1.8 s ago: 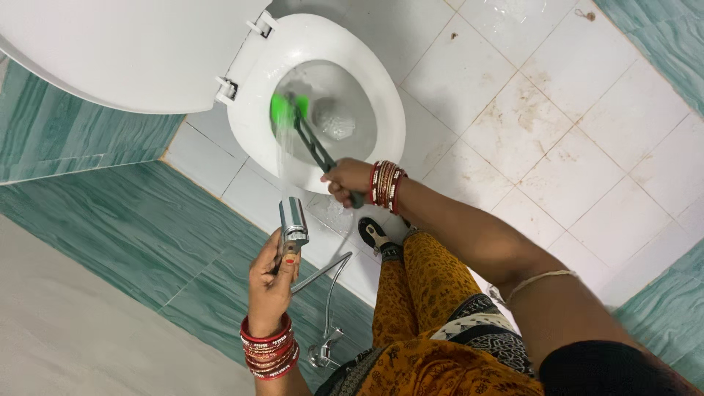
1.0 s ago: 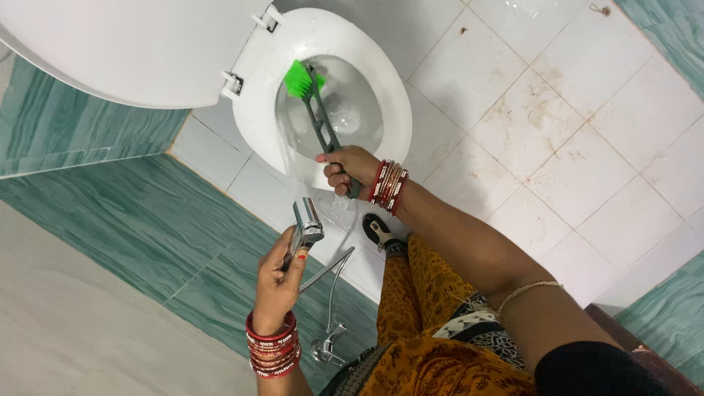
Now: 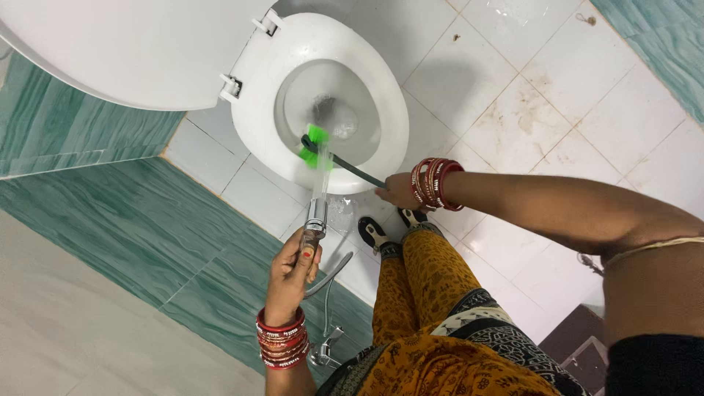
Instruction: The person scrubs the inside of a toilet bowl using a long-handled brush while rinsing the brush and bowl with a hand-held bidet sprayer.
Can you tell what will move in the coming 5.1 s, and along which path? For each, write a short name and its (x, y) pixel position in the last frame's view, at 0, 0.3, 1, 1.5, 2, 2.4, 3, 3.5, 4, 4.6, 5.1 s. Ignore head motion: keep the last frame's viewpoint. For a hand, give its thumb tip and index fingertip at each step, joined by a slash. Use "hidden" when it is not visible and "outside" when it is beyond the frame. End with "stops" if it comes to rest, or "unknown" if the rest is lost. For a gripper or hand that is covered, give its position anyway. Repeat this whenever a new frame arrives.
toilet brush with green bristles: (352, 169) (384, 155) (343, 83) (371, 137) (325, 125) (326, 146) (336, 125) (349, 112) (356, 174) (338, 176) (326, 158)
chrome bidet sprayer with hose: (315, 227) (308, 232) (295, 229) (256, 245) (275, 254) (306, 232) (319, 219) (332, 221) (324, 234) (284, 257) (249, 257)
left hand: (308, 248)/(314, 226) (300, 251)/(323, 235) (293, 248)/(300, 224) (256, 264)/(268, 244) (278, 276)/(269, 247) (303, 253)/(297, 225) (316, 241)/(310, 211) (327, 245)/(324, 216) (322, 257)/(318, 230) (287, 279)/(281, 250) (252, 280)/(250, 251)
right hand: (385, 190)/(413, 205) (426, 170)/(432, 156) (397, 101)/(390, 84) (419, 143)/(413, 135) (332, 148)/(323, 160) (340, 176)/(341, 182) (340, 161)/(335, 168) (348, 137)/(339, 143) (372, 207)/(381, 215) (360, 214)/(369, 215) (388, 192)/(388, 169)

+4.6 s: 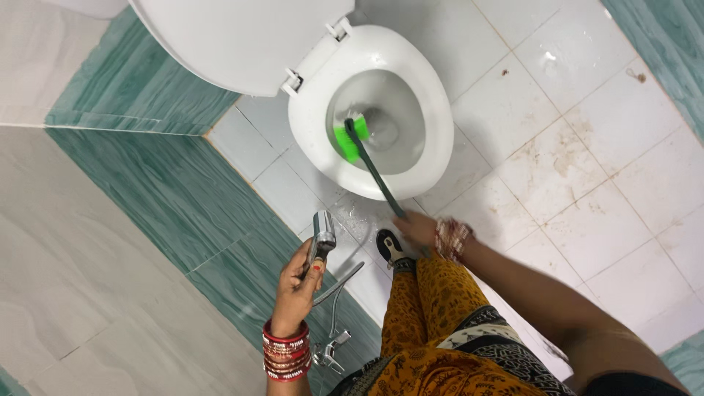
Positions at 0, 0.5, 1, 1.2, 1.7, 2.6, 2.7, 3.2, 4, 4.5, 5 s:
toilet brush with green bristles: (377, 178) (368, 160) (371, 144) (380, 113) (371, 110) (251, 59) (233, 40) (215, 58) (257, 147) (262, 158) (293, 56)
chrome bidet sprayer with hose: (321, 242) (292, 235) (291, 212) (298, 206) (336, 202) (331, 225) (328, 221) (277, 205) (268, 218) (267, 192) (338, 135)
left hand: (321, 264)/(318, 236) (291, 256)/(292, 230) (290, 238)/(284, 206) (296, 232)/(288, 199) (326, 232)/(309, 192) (320, 269)/(306, 210) (315, 263)/(303, 207) (269, 252)/(252, 197) (256, 255)/(244, 216) (262, 220)/(244, 183) (322, 179)/(306, 118)
right hand: (393, 218)/(400, 221) (423, 202)/(425, 181) (419, 187)/(422, 163) (417, 170)/(428, 150) (382, 152)/(363, 163) (227, 137)/(228, 143) (219, 149)/(222, 153) (219, 182)/(221, 184) (239, 197)/(238, 201) (277, 206)/(281, 215) (324, 150)/(334, 166)

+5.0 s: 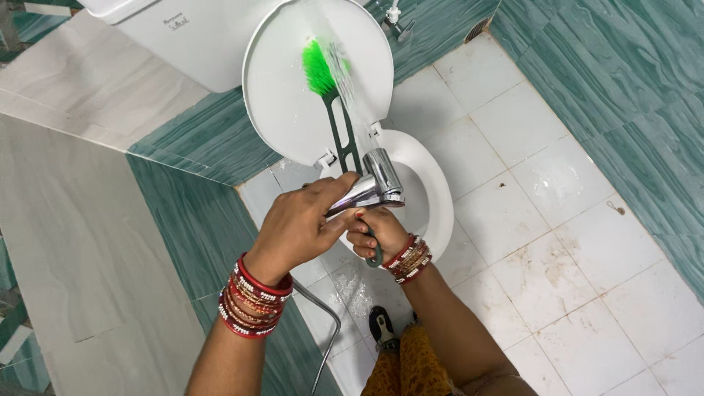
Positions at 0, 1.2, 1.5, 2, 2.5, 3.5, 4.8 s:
toilet brush with green bristles: (345, 141) (334, 174) (335, 174) (308, 207) (321, 187) (375, 116) (375, 214)
chrome bidet sprayer with hose: (372, 189) (359, 187) (360, 195) (308, 211) (257, 217) (263, 205) (329, 207)
left hand: (356, 215)/(353, 175) (352, 206)/(348, 183) (350, 215)/(350, 193) (299, 230)/(301, 205) (251, 239)/(256, 214) (260, 224)/(273, 203) (327, 224)/(337, 208)
right hand: (352, 206)/(356, 219) (302, 212)/(302, 218) (305, 221)/(301, 222) (284, 242)/(284, 252) (345, 236)/(338, 251) (426, 109)/(439, 106) (415, 249)/(421, 254)

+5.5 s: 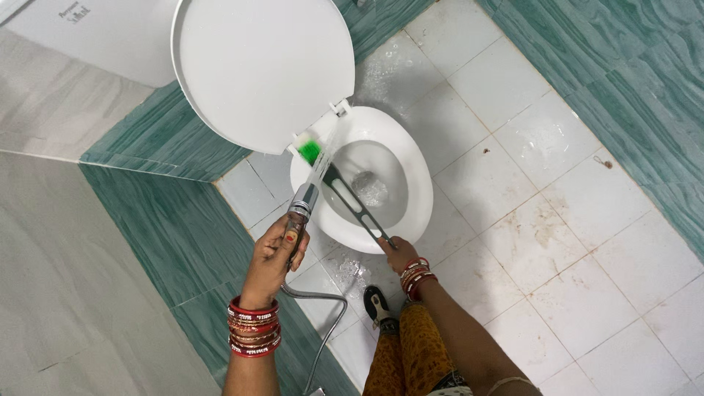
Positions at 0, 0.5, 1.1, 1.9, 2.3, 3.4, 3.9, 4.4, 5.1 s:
toilet brush with green bristles: (350, 198) (337, 205) (352, 190) (348, 213) (354, 226) (352, 191) (425, 197) (402, 273) (393, 278)
chrome bidet sprayer with hose: (299, 213) (256, 232) (268, 229) (274, 257) (261, 269) (343, 192) (375, 210) (390, 258) (317, 282)
left hand: (293, 229)/(307, 214) (257, 250)/(265, 231) (267, 246)/(270, 224) (273, 271)/(281, 258) (260, 285)/(273, 280) (335, 212)/(337, 187) (370, 227)/(374, 207) (383, 274)/(388, 255) (316, 294)/(322, 278)
right hand: (380, 236)/(387, 254) (369, 244)/(378, 260) (380, 236)/(389, 224) (389, 254)/(393, 236) (403, 261)/(405, 240) (377, 231)/(387, 216) (441, 256)/(454, 244) (442, 332)/(449, 309) (440, 337)/(447, 312)

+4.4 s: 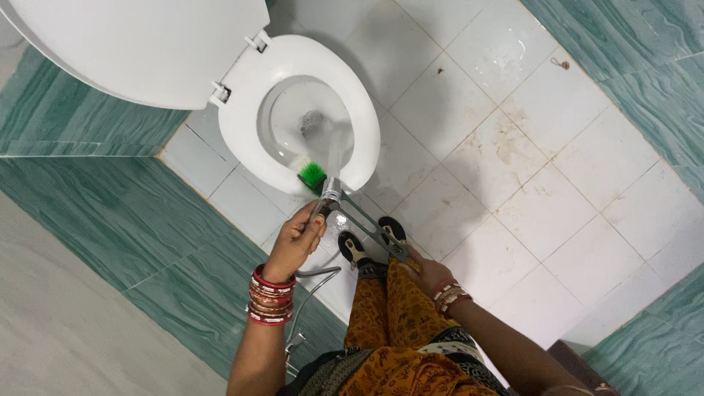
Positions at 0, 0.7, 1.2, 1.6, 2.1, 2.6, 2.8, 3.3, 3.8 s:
toilet brush with green bristles: (357, 217) (349, 223) (301, 186) (283, 166) (290, 131) (287, 126) (296, 117) (388, 172) (392, 183)
chrome bidet sprayer with hose: (327, 204) (254, 241) (197, 233) (168, 214) (171, 179) (193, 159) (223, 153) (313, 186) (339, 199)
left hand: (319, 221)/(325, 201) (253, 254)/(260, 236) (199, 250)/(208, 232) (173, 233)/(181, 214) (172, 198)/(188, 187) (193, 179)/(209, 169) (220, 174)/(234, 158) (304, 205)/(315, 186) (329, 215)/(336, 194)
right hand: (402, 267)/(408, 243) (401, 271)/(406, 246) (356, 206)/(353, 182) (339, 183)/(340, 161) (337, 171)/(343, 150) (326, 170)/(336, 152) (331, 165)/(343, 149) (403, 233)/(417, 222) (416, 239)/(426, 225)

